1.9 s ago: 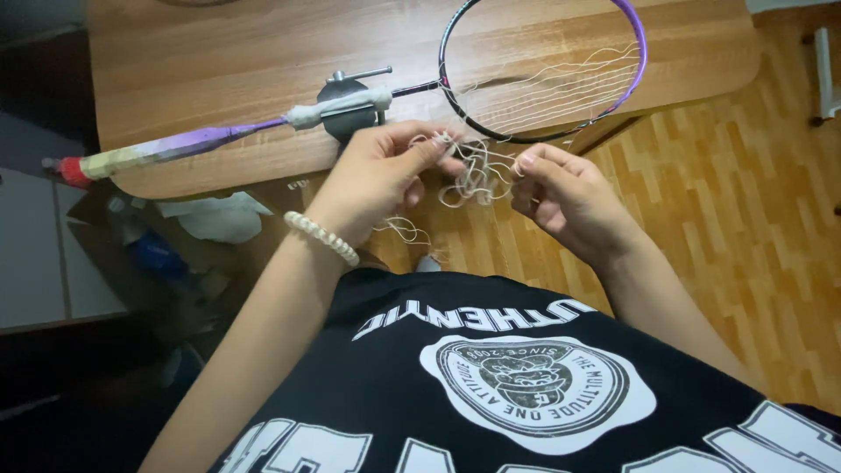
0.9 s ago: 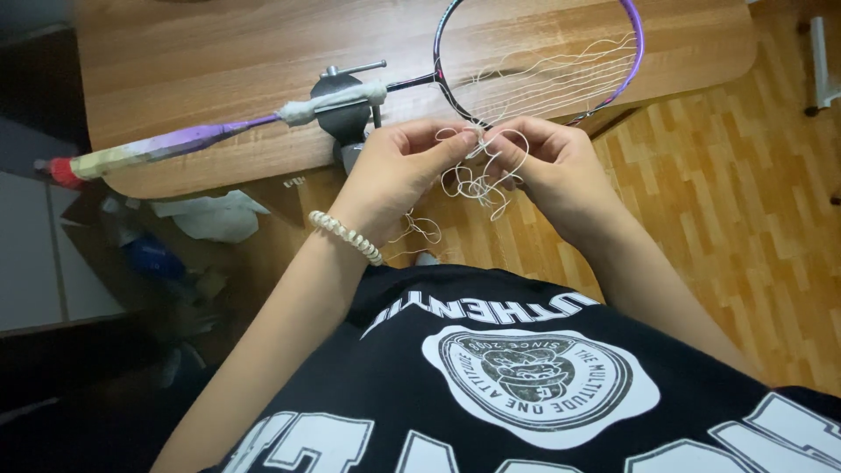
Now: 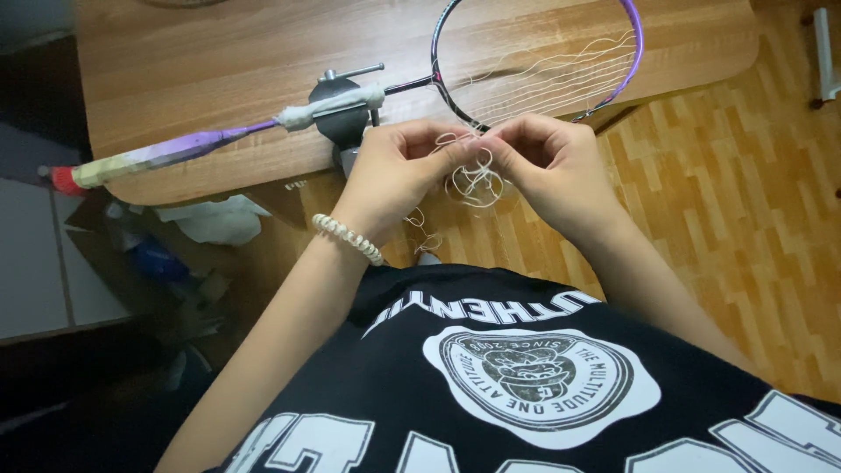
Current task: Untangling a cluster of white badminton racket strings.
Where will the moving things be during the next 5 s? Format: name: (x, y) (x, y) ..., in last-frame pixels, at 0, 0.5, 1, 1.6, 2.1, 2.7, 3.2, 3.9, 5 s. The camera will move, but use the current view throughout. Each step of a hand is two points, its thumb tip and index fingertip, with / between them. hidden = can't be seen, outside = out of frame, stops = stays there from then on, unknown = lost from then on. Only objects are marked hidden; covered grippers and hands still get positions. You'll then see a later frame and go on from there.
tangled white racket string: (473, 173) (472, 177) (473, 173) (477, 175) (475, 172) (471, 163) (453, 155) (455, 156) (470, 162)
left hand: (470, 147)/(476, 138) (468, 149)/(477, 145) (468, 145)/(479, 145) (469, 148)/(477, 138) (470, 154)/(477, 140) (460, 133)/(465, 119) (445, 125)/(458, 104) (452, 128)/(463, 113) (456, 138)/(470, 130)
right hand: (487, 148)/(482, 148) (492, 150)/(485, 152) (491, 148)/(482, 153) (501, 156)/(487, 147) (491, 155)/(485, 148) (507, 133)/(491, 140) (484, 141)/(468, 145) (475, 137)/(468, 155) (484, 137)/(481, 137)

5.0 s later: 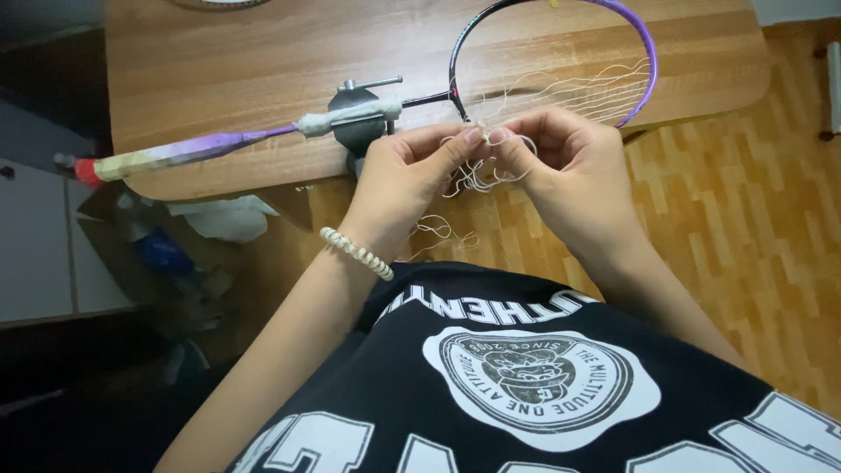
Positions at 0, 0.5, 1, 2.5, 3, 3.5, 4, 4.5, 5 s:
tangled white racket string: (481, 163) (487, 159) (479, 158) (372, 146) (366, 155) (323, 173) (363, 160) (409, 178) (409, 195)
left hand: (469, 138)/(482, 131) (475, 128)/(486, 124) (457, 118)/(470, 120) (321, 120)/(329, 129) (270, 120)/(274, 117) (229, 126)/(229, 125) (283, 127)/(299, 142) (375, 175)/(382, 185) (380, 157)/(378, 199)

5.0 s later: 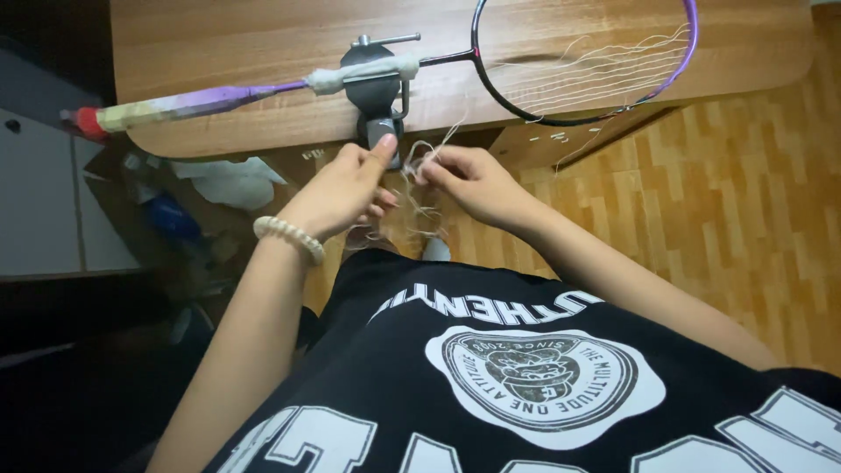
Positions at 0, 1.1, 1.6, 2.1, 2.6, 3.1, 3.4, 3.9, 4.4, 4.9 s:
tangled white racket string: (418, 177) (513, 149) (482, 179) (521, 155) (516, 177) (506, 167) (506, 170) (399, 144) (335, 169) (361, 138)
left hand: (389, 137)/(386, 181) (495, 124)/(507, 121) (489, 125)/(497, 116) (503, 122)/(512, 113) (519, 141)/(530, 139) (500, 146)/(505, 151) (497, 158)/(501, 168) (326, 62)/(347, 85) (326, 82)/(344, 101) (311, 76)/(327, 102)
right hand: (427, 169)/(420, 178) (580, 167)/(554, 176) (510, 137)/(513, 124) (565, 111)/(535, 116) (566, 104)/(558, 107) (602, 114)/(594, 121) (613, 101)/(607, 100) (646, 117)/(637, 128) (621, 161)/(628, 181) (645, 184)/(638, 197)

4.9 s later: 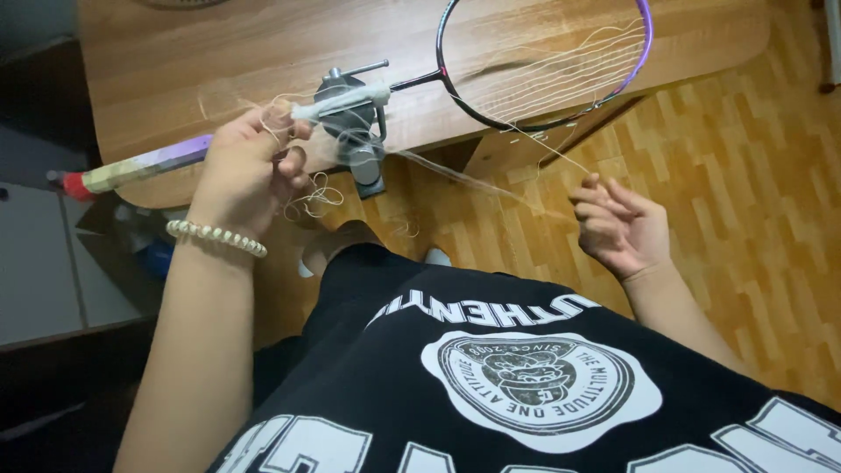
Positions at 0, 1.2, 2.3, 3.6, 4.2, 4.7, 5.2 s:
tangled white racket string: (335, 160) (348, 143) (400, 171) (367, 163) (450, 164) (487, 158) (442, 177)
left hand: (280, 106)/(297, 129) (288, 95)/(305, 104) (377, 111)/(398, 129) (334, 85)/(355, 89) (417, 133)/(433, 138) (442, 138)/(454, 143) (431, 142)/(447, 137)
right hand: (620, 181)/(614, 195) (560, 226)/(559, 232) (770, 175)/(755, 175) (460, 214)/(467, 181) (478, 129)/(472, 127) (538, 109)/(532, 114) (493, 126)/(481, 112)

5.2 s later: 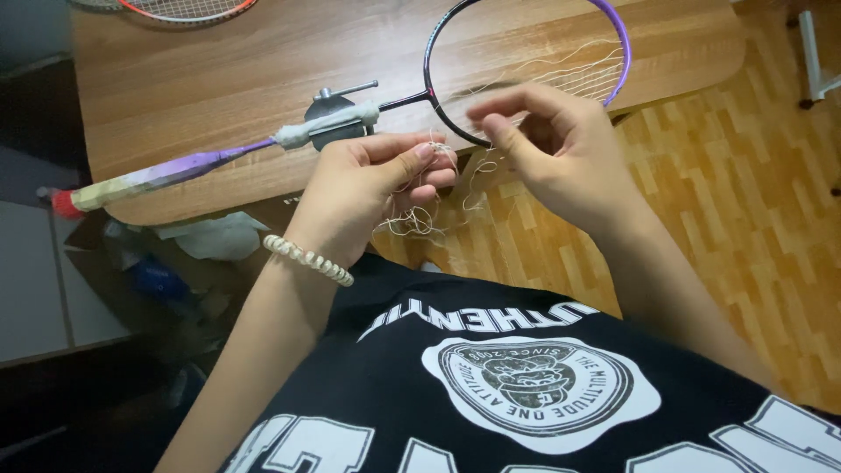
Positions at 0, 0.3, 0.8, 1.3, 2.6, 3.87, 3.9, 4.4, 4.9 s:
tangled white racket string: (436, 181) (440, 188) (445, 190) (443, 184) (437, 183) (443, 183) (443, 186) (445, 176) (451, 163)
left hand: (425, 147)/(441, 142) (430, 145)/(445, 141) (437, 147)/(449, 141) (428, 133)/(448, 138) (425, 130)/(432, 131) (431, 138)/(436, 141) (429, 137)/(435, 139) (441, 141)/(441, 141) (444, 140)/(438, 141)
right hand: (485, 131)/(473, 118) (468, 153)/(459, 143) (463, 155)/(456, 144) (465, 151)/(462, 147) (464, 139)/(455, 134) (463, 159)/(464, 146) (456, 157)/(461, 144) (456, 149)/(454, 146) (474, 136)/(460, 156)

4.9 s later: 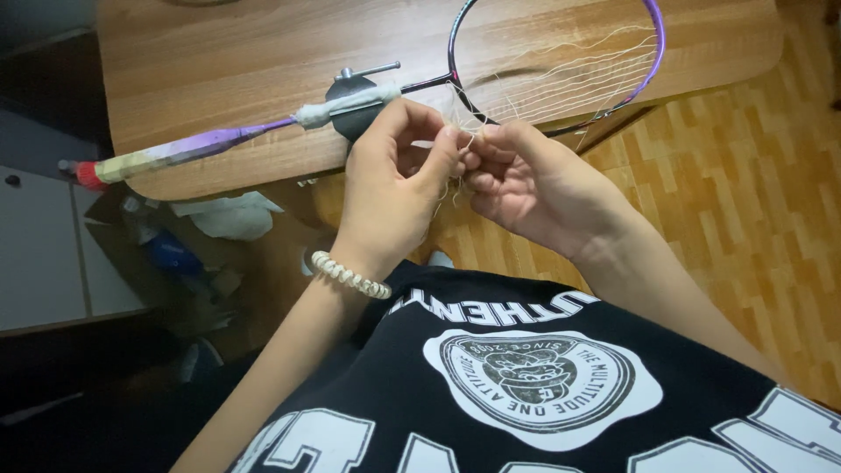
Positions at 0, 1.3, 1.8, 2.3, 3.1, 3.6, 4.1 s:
tangled white racket string: (460, 158) (453, 174) (456, 187) (478, 188) (478, 185) (470, 169) (490, 174)
left hand: (454, 133)/(448, 135) (449, 130)/(455, 131) (426, 127)/(434, 133) (447, 129)/(450, 153) (446, 124)/(451, 132) (464, 130)/(454, 103) (466, 170)/(461, 173)
right hand: (485, 131)/(470, 150) (490, 130)/(478, 113) (495, 146)/(489, 153) (539, 125)/(525, 133) (549, 109)/(546, 120) (524, 120)/(513, 131) (564, 129)/(553, 145)

